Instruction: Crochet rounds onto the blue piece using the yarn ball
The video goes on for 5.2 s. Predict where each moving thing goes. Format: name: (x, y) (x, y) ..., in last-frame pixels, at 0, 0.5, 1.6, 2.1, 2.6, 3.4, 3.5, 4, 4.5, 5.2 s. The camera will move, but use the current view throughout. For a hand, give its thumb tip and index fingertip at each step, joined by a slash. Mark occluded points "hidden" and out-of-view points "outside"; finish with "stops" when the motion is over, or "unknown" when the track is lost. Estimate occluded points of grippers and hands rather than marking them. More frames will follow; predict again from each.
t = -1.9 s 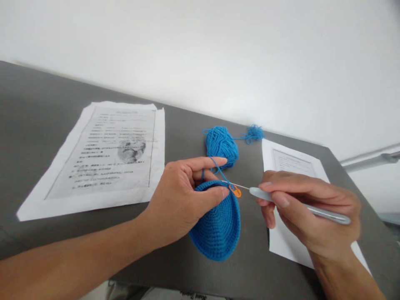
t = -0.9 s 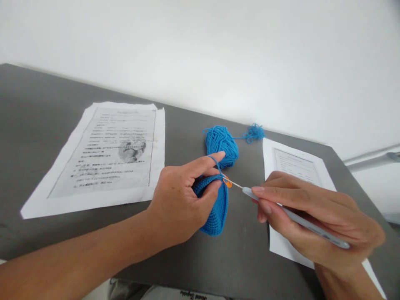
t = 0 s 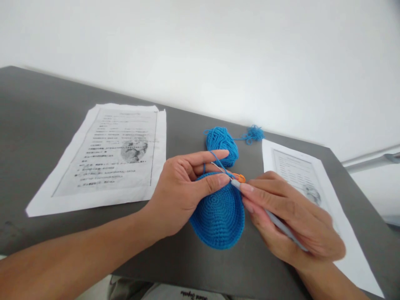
grey-handled crochet hook: (262, 208) (228, 183) (287, 214) (264, 182) (259, 198) (267, 204) (270, 205) (277, 205) (287, 214) (272, 212)
blue crocheted piece with orange stitch marker: (217, 212) (209, 204) (202, 204) (207, 202) (214, 200) (201, 206) (201, 205) (194, 201) (190, 204) (186, 204)
left hand: (239, 175)/(231, 154) (235, 173)/(225, 151) (223, 182)/(230, 163) (226, 176)/(231, 156) (229, 169)/(224, 152) (236, 180)/(234, 162) (234, 180)/(232, 162) (230, 181)/(227, 170) (226, 187)/(226, 181) (220, 188)/(221, 186)
right hand: (244, 200)/(236, 188) (242, 213)/(221, 193) (264, 205)/(254, 198) (262, 177)/(253, 176) (243, 184)/(241, 179) (247, 202)/(249, 187) (249, 202)/(250, 187) (263, 207)/(260, 196) (265, 213)/(256, 202) (257, 211)/(249, 199)

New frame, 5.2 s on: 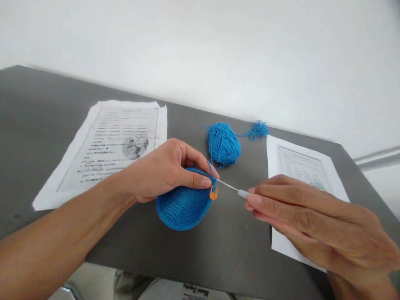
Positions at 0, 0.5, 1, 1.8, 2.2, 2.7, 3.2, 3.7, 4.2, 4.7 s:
grey-handled crochet hook: (275, 211) (294, 215) (262, 178) (257, 179) (257, 183) (265, 189) (284, 199) (285, 203) (274, 206) (261, 199)
blue crocheted piece with orange stitch marker: (184, 201) (182, 205) (199, 200) (208, 206) (209, 213) (210, 215) (208, 215) (210, 211) (212, 205) (215, 211)
left hand: (221, 185)/(221, 182) (220, 190)/(221, 190) (226, 181)/(227, 177) (235, 182)/(229, 177) (237, 189)/(229, 153) (231, 191)/(222, 142) (230, 190)/(218, 145) (227, 180)/(217, 141) (223, 174)/(219, 140) (239, 181)/(221, 139)
right hand: (259, 209)/(249, 197) (261, 212)/(255, 200) (264, 173)/(251, 171) (254, 177)/(248, 168) (251, 181)/(246, 171) (255, 189)/(251, 174) (263, 199)/(259, 185) (259, 199)/(254, 184) (250, 201)/(241, 184) (244, 198)/(241, 177)

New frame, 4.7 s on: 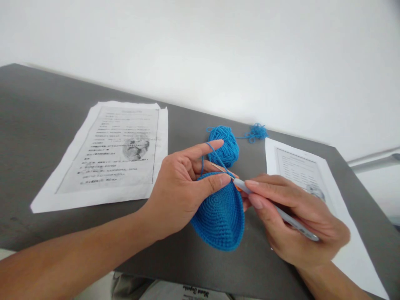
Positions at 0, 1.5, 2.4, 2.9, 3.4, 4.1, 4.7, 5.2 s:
grey-handled crochet hook: (264, 201) (231, 183) (286, 217) (258, 182) (247, 202) (267, 204) (287, 211) (291, 216)
blue crocheted piece with orange stitch marker: (218, 213) (211, 203) (200, 205) (214, 206) (211, 199) (203, 209) (196, 207) (193, 209)
left hand: (242, 183)/(223, 142) (236, 183)/(221, 141) (226, 180)/(224, 146) (233, 180)/(224, 139) (240, 170)/(223, 140) (245, 183)/(234, 152) (233, 182)/(230, 161) (226, 190)/(232, 172)
right hand: (247, 200)/(245, 180) (236, 210)/(226, 187) (258, 201)/(246, 198) (257, 177)/(249, 175) (234, 194)/(229, 184) (250, 200)/(252, 190) (264, 208)/(263, 192) (271, 215)/(265, 202)

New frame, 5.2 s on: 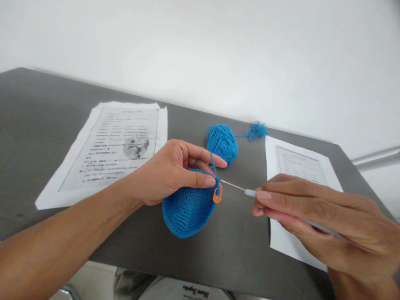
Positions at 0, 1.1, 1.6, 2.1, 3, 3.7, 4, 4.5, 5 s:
grey-handled crochet hook: (285, 211) (275, 185) (255, 177) (258, 180) (290, 198) (281, 203) (263, 203) (258, 202) (226, 179)
blue crocheted piece with orange stitch marker: (189, 205) (193, 207) (214, 209) (214, 215) (211, 217) (211, 210) (214, 205) (212, 208) (207, 197)
left hand: (222, 187)/(228, 169) (228, 184)/(230, 172) (239, 183)/(235, 166) (239, 193)/(233, 158) (234, 186)/(228, 156) (224, 179)/(221, 144) (227, 175)/(220, 142) (237, 179)/(225, 145) (237, 176)/(222, 144)
right hand: (267, 211)/(259, 197) (281, 178)/(266, 176) (256, 173)/(248, 168) (258, 177)/(252, 171) (276, 200)/(268, 186) (257, 198)/(248, 189) (242, 195)/(230, 184) (240, 194)/(230, 186) (231, 203)/(215, 184)

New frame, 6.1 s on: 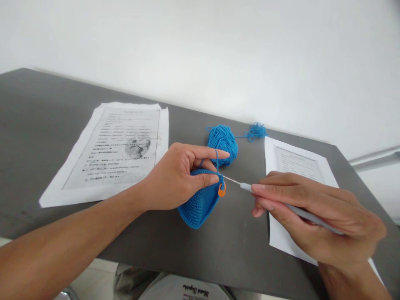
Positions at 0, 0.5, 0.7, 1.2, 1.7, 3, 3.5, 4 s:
grey-handled crochet hook: (281, 203) (285, 198) (261, 176) (255, 181) (247, 197) (288, 201) (279, 200) (291, 203)
blue crocheted piece with orange stitch marker: (199, 201) (199, 200) (206, 198) (215, 194) (204, 196) (192, 201) (189, 199) (189, 205)
left hand: (223, 179)/(230, 157) (223, 178)/(230, 163) (227, 171)/(229, 149) (229, 164)/(222, 145) (237, 165)/(230, 147) (228, 183)/(229, 175) (224, 182)/(225, 176) (225, 189)/(227, 187)
right hand: (259, 198)/(249, 189) (264, 194)/(261, 185) (256, 172)/(249, 171) (247, 171)/(242, 172) (230, 197)/(227, 181) (263, 201)/(260, 186) (258, 202)/(256, 189) (268, 203)/(268, 191)

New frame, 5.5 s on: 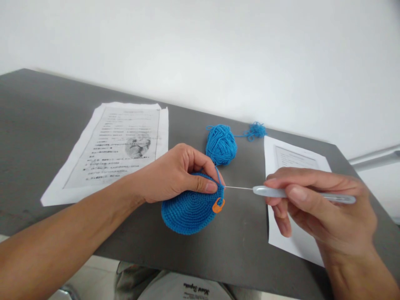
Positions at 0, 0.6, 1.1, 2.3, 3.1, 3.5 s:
grey-handled crochet hook: (289, 193) (254, 176) (254, 177) (251, 178) (248, 179) (259, 177)
blue crocheted piece with orange stitch marker: (190, 205) (204, 199) (207, 205) (207, 210) (215, 200) (218, 198)
left hand: (223, 192)/(224, 191) (237, 181)/(230, 174) (239, 196)/(229, 188) (232, 187)/(231, 166) (232, 183)/(224, 139) (239, 173)/(229, 141)
right hand: (282, 189)/(268, 181) (256, 172)/(247, 168) (258, 172)/(250, 169) (248, 176)/(245, 169) (245, 177)/(240, 166) (260, 177)/(253, 166)

